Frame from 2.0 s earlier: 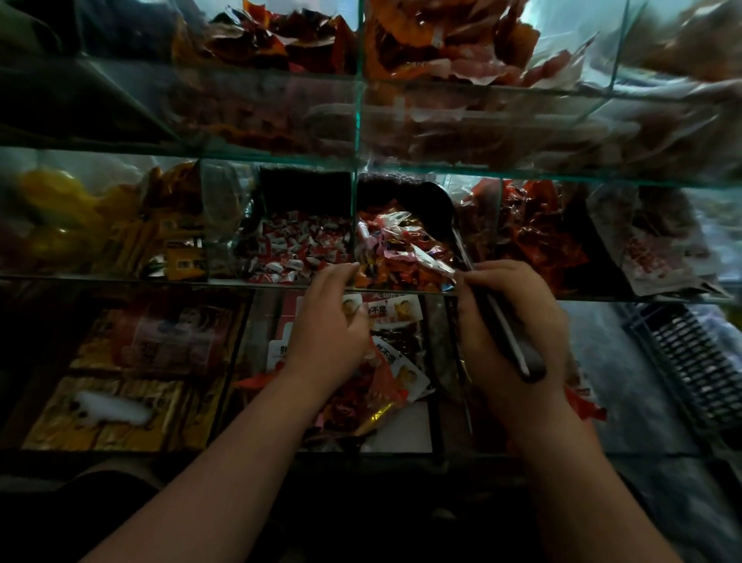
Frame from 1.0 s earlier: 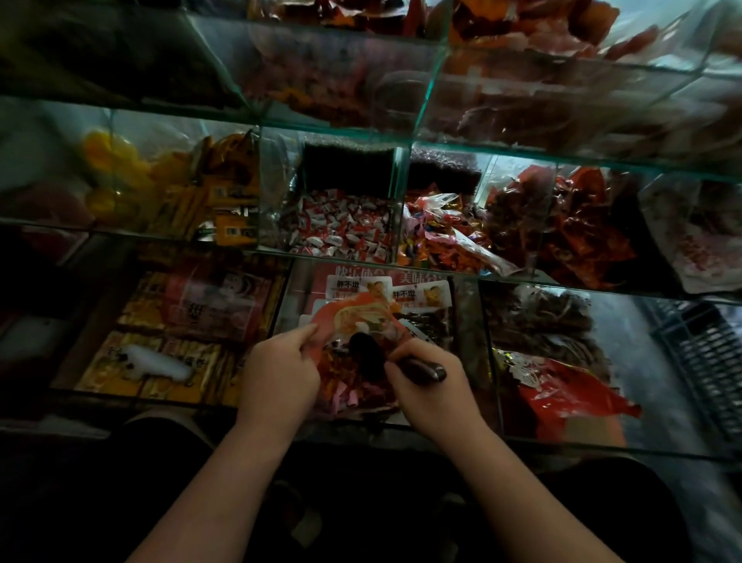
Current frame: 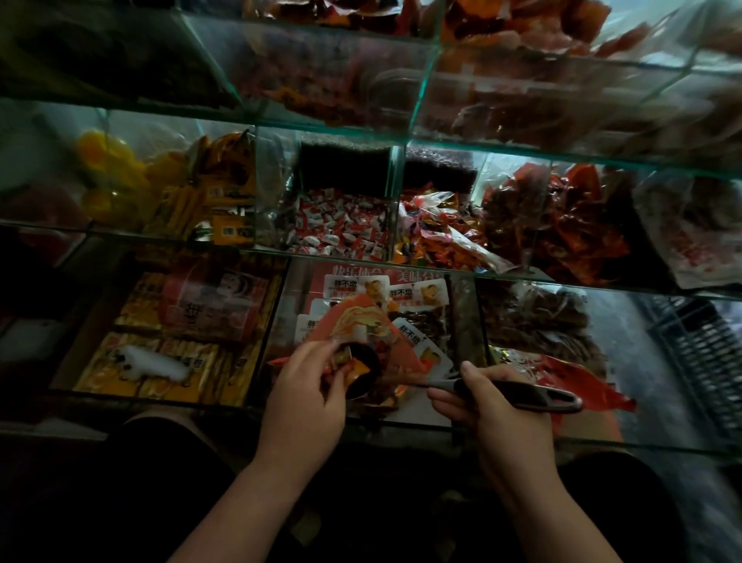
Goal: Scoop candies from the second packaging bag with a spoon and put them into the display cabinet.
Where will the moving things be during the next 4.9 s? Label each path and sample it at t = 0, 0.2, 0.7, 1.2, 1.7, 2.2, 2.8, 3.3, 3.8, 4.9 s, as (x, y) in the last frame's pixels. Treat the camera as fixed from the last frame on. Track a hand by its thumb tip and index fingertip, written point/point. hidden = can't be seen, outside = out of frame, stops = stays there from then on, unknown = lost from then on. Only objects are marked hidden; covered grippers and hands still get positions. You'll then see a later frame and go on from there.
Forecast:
black ladle with metal shaft: (446, 384) (465, 380) (527, 348) (552, 217) (539, 275) (465, 364) (374, 367) (422, 374) (463, 381) (564, 288)
orange-red plastic candy bag: (362, 351) (356, 353) (356, 353) (356, 353) (356, 353) (364, 358) (347, 360) (360, 368) (372, 372) (372, 372)
scoop of orange wrapped candies: (348, 366) (366, 362) (415, 313) hidden hidden hidden hidden hidden hidden hidden
scoop of blue and orange candies: hidden hidden hidden hidden hidden hidden hidden (342, 369) (363, 362) (434, 242)
left hand: (342, 366)/(342, 339) (373, 366)/(352, 330) (411, 315)/(405, 292) (443, 277)/(436, 240) (440, 262)/(414, 211) (316, 373)/(327, 350) (287, 358)/(306, 326) (291, 354)/(309, 325) (372, 370)/(358, 329) (444, 242)/(436, 217)
right hand: (461, 364)/(460, 380) (474, 369)/(482, 373) (541, 345)/(561, 345) (563, 230)/(571, 224) (559, 283)/(556, 278) (471, 360)/(472, 361) (365, 371)/(358, 373) (429, 355)/(422, 359) (481, 362)/(477, 367) (575, 290)/(587, 281)

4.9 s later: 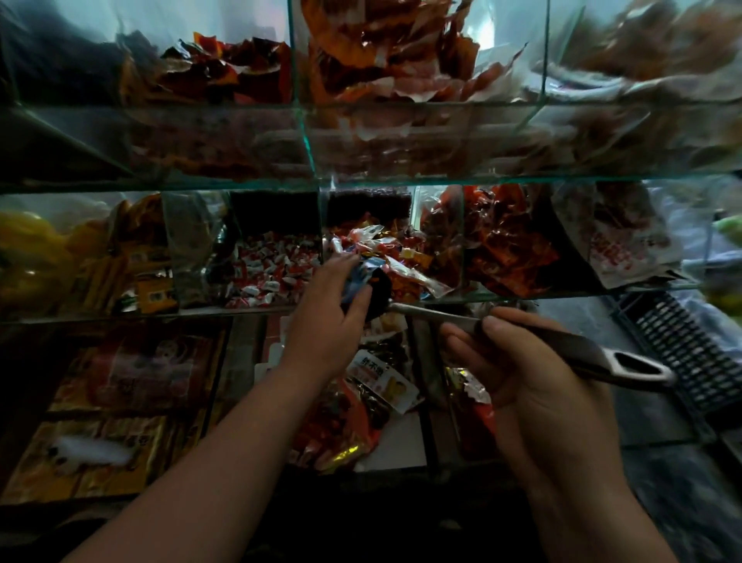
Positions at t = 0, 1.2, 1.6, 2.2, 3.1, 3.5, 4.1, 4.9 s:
black ladle with metal shaft: (470, 324) (413, 364) (338, 442) (336, 418) (341, 420) (380, 423) (435, 419) (444, 229)
orange-red plastic candy bag: (334, 424) (334, 424) (334, 424) (306, 421) (302, 427) (323, 429) stops
scoop of blue and orange candies: (363, 280) (378, 254) (378, 254) (378, 254) (378, 254) (378, 254) (378, 254) hidden
scoop of gold and red candies: hidden hidden hidden hidden (247, 434) (273, 417) (310, 390) (398, 210)
left hand: (366, 283)/(358, 257) (306, 331)/(291, 295) (234, 427)/(231, 421) (230, 382)/(236, 386) (207, 413)/(206, 405) (269, 425)/(267, 399) (313, 391)/(303, 365) (387, 281)/(370, 240)
right hand: (481, 323)/(487, 315) (441, 380)/(432, 375) (348, 454)/(343, 447) (323, 426)/(316, 419) (346, 416)/(335, 416) (401, 419)/(394, 415) (466, 430)/(455, 416) (451, 233)/(451, 228)

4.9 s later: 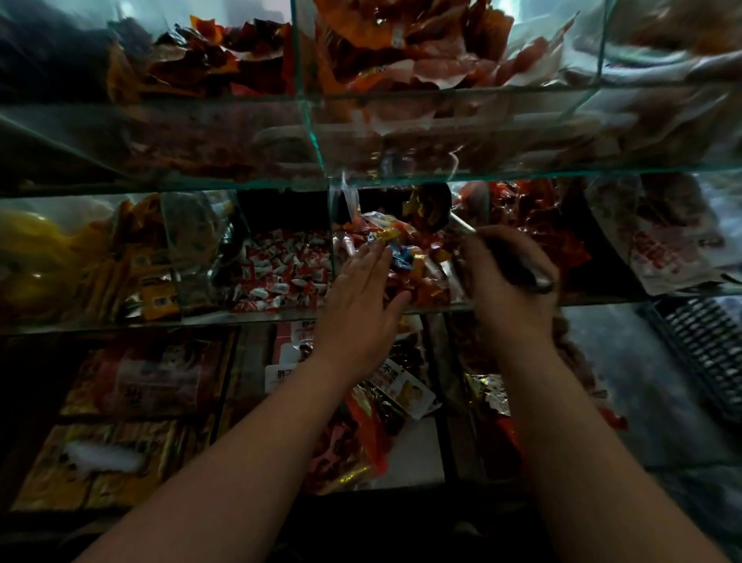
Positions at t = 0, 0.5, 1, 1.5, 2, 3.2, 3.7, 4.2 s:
black ladle with metal shaft: (470, 232) (501, 345) (396, 418) (321, 469) (320, 470) (399, 442) (430, 458) (495, 368)
orange-red plastic candy bag: (345, 443) (345, 443) (345, 443) (305, 439) (307, 431) (315, 444) (337, 443) (337, 443)
scoop of orange and pink candies: hidden hidden hidden hidden hidden (292, 442) (309, 426) (369, 300)
left hand: (404, 288)/(385, 242) (372, 304)/(354, 254) (234, 431)/(219, 412) (220, 447)/(191, 455) (226, 469)/(212, 494) (280, 459)/(238, 408) (326, 423)/(305, 380) (374, 297)/(364, 266)
right hand: (477, 237)/(477, 231) (485, 368)/(484, 382) unknown

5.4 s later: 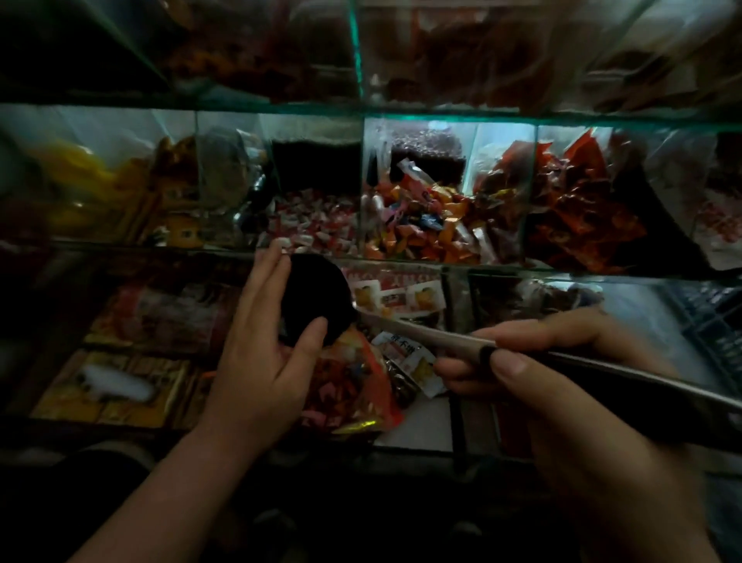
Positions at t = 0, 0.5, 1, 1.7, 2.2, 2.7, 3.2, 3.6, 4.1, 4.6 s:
black ladle with metal shaft: hidden hidden (322, 381) (316, 385) (331, 387) (357, 380) (327, 385) (385, 385) (466, 387) (493, 363)
orange-red plastic candy bag: (345, 389) (312, 387) (290, 374) (297, 364) (301, 369) (301, 379) (306, 364) (308, 381) (351, 388) (351, 388)
scoop of blue and red candies: hidden hidden hidden hidden hidden hidden hidden (288, 382) (344, 367) (348, 324)

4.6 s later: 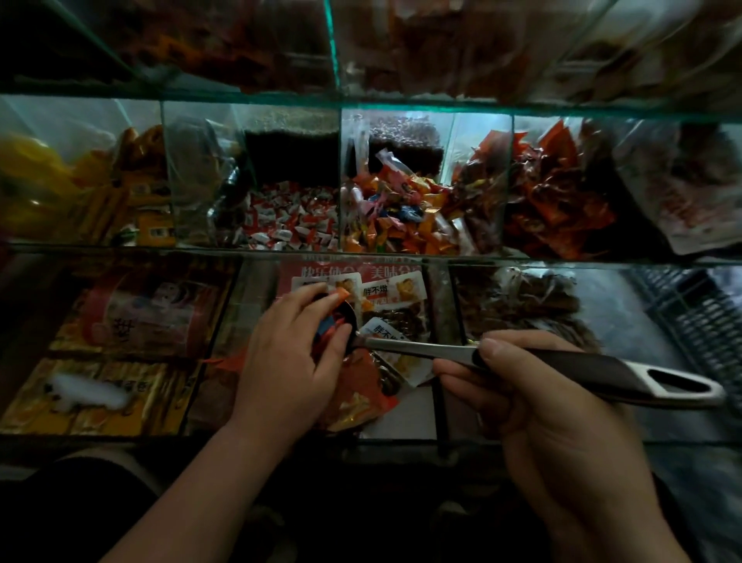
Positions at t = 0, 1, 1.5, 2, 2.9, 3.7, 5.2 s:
black ladle with metal shaft: (475, 355) (459, 196) (394, 289) (330, 381) (351, 390) (461, 371) (444, 313)
orange-red plastic candy bag: (348, 392) (348, 392) (348, 392) (300, 379) (326, 376) (331, 384) (331, 384)
scoop of blue and red candies: (332, 322) (412, 174) hidden hidden hidden hidden hidden
scoop of pink wrapped candies: hidden hidden hidden hidden (282, 399) (331, 350) (395, 217)
left hand: (343, 323)/(337, 294) (400, 197)/(388, 160) unknown
right hand: (481, 353)/(483, 354) (449, 226)/(446, 206) unknown

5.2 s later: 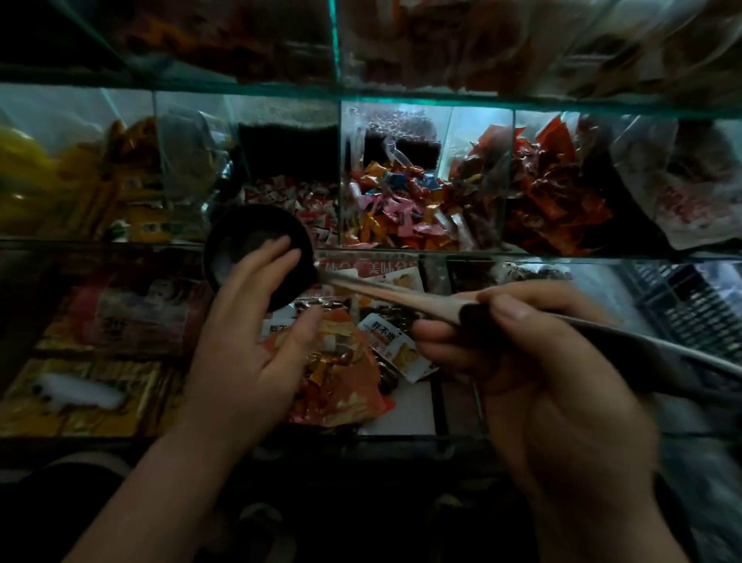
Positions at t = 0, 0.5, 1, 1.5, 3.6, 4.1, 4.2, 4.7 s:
black ladle with metal shaft: (458, 311) (363, 344) (311, 362) (325, 373) hidden hidden hidden (282, 379)
orange-red plastic candy bag: (336, 374) (336, 374) (317, 373) (307, 386) (317, 396) (317, 396) (317, 396) (307, 363)
left hand: (315, 304)/(299, 248) (261, 404)/(221, 334) (228, 321)/(231, 323) (223, 343)/(233, 344) (415, 199)/(392, 156) (186, 348)/(186, 305) (171, 366)/(152, 310) (205, 335)/(200, 320)

